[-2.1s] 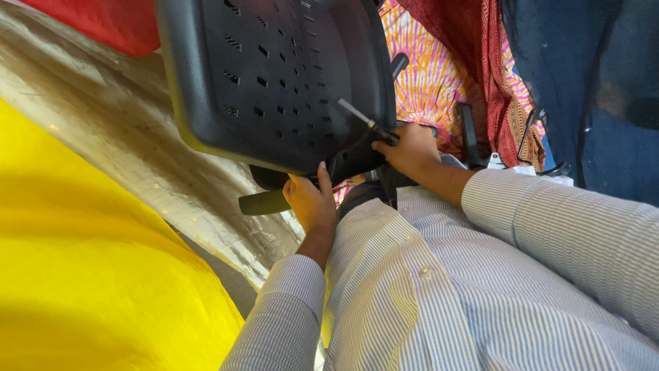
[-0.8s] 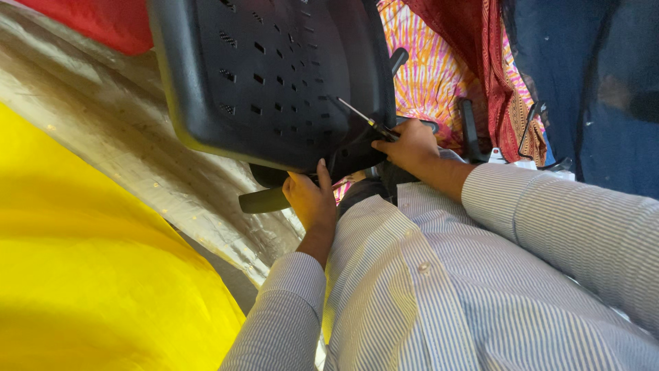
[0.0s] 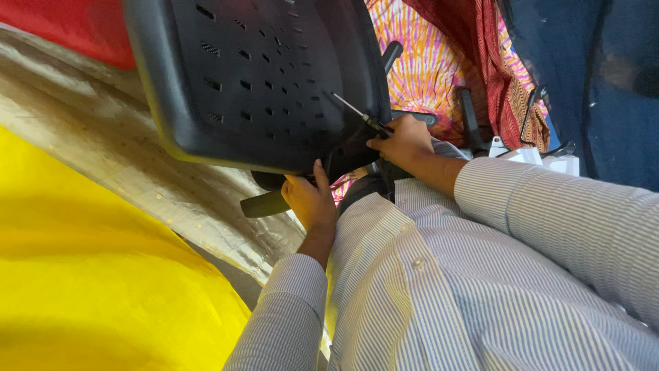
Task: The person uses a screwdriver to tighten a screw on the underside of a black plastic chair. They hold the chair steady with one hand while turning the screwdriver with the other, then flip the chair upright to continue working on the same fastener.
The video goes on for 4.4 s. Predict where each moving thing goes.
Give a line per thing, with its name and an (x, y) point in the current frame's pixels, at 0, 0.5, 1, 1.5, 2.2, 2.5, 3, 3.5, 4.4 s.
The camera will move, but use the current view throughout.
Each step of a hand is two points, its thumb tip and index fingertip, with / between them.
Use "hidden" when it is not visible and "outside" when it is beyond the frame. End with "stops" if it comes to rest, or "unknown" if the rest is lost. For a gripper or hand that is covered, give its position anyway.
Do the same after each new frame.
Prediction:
black-handled screwdriver: (366, 117) (361, 123) (363, 120) (362, 121) (356, 135) (363, 125) (362, 123) (360, 123) (366, 116)

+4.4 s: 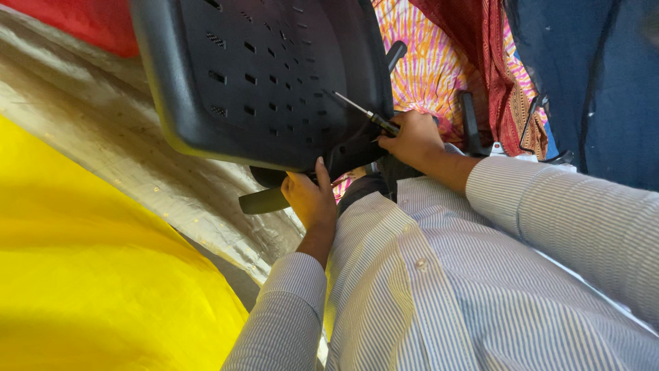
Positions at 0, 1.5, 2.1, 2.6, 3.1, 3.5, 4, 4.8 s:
black plastic office chair: (283, 95) (288, 108) (287, 107) (294, 106) (306, 82) (321, 72) (334, 66) (373, 43)
black-handled screwdriver: (371, 114) (331, 142) (328, 148) (351, 130) (417, 51) (414, 60) (413, 76) hidden
small metal screw: hidden hidden hidden (341, 154) (390, 80) (384, 78) hidden hidden
left hand: (322, 160)/(305, 167) (323, 153)/(306, 161) (322, 149)/(310, 159) (325, 147)/(310, 149) (348, 141)/(328, 147) (370, 138)/(355, 138) (370, 164)/(355, 141) (402, 131)/(389, 115)
right hand: (380, 141)/(390, 132) (336, 175)/(329, 163) (334, 173)/(332, 165) (353, 160)/(355, 160) (399, 87)/(404, 89) (393, 83)/(397, 84) (395, 88)/(392, 86) (452, 37)/(427, 40)

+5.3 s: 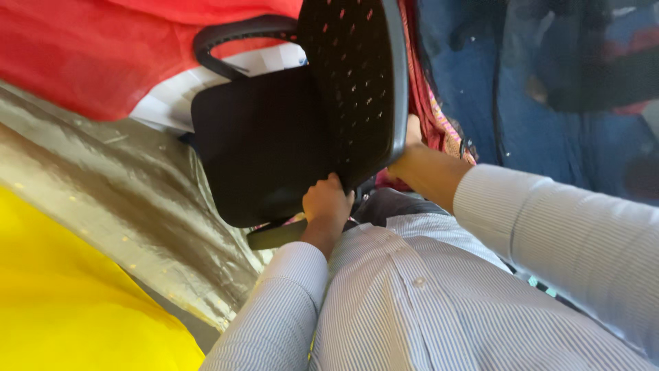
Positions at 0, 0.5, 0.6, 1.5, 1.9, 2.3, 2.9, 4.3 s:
black plastic office chair: (309, 124) (311, 111) (310, 111) (293, 119) (293, 119) (293, 119) (293, 119) (173, 186)
black-handled screwdriver: hidden hidden (437, 86) (305, 105) (296, 124) (319, 105) (355, 34) (362, 73)
left hand: (353, 193)/(335, 187) (355, 192)/(346, 190) (354, 189)/(353, 181) (297, 106)/(329, 100) (307, 116)/(322, 109) (310, 106)/(327, 106) (328, 123)/(340, 118) (288, 194)/(274, 187)
right hand: (397, 118)/(377, 120) (409, 116)/(401, 116) (423, 117)/(426, 105) (325, 130)/(325, 119) (326, 144)/(307, 122) (333, 140)/(320, 121) (356, 72)/(356, 52) (350, 94)/(357, 102)

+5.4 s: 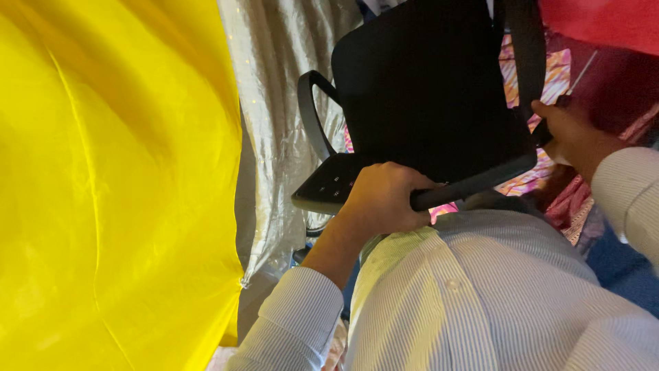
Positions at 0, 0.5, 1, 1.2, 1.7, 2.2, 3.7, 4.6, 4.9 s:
black plastic office chair: (427, 118) (423, 118) (412, 122) (410, 119) (403, 112) (404, 107) (411, 101) (449, 103) (480, 123)
black-handled screwdriver: (566, 98) (562, 81) (542, 91) (545, 95) (555, 102) (557, 104) (547, 110) (559, 117) (554, 149)
left hand: (430, 218)/(441, 190) (432, 207)/(436, 186) (398, 204)/(398, 186) (378, 192)/(369, 170) (344, 176)/(333, 149) (328, 143)/(313, 110) (500, 196)/(512, 186) (462, 141)/(462, 127) (457, 134)/(459, 120)
right hand: (531, 98)/(531, 105) (521, 94)/(524, 98) (503, 112)/(521, 107) (501, 116)/(517, 112) (505, 117)/(529, 110) (503, 120)/(529, 117) (490, 124)/(517, 122) (504, 129)/(534, 135) (534, 159)/(536, 164)

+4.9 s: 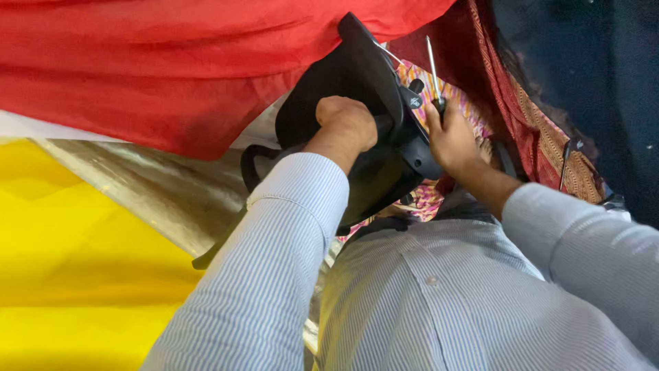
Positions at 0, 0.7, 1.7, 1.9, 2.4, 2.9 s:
black plastic office chair: (350, 134) (368, 144) (366, 138) stops
black-handled screwdriver: (438, 93) (426, 169) (424, 164) (424, 163) (423, 164) (420, 159)
left hand: (359, 146)/(355, 135) (357, 145)/(346, 131) (359, 141)/(346, 123) stops
right hand: (431, 111)/(441, 110) (430, 181)/(430, 170) (425, 174)/(423, 163) (425, 177)/(425, 164) (422, 176)/(422, 165) (432, 160)/(422, 172)

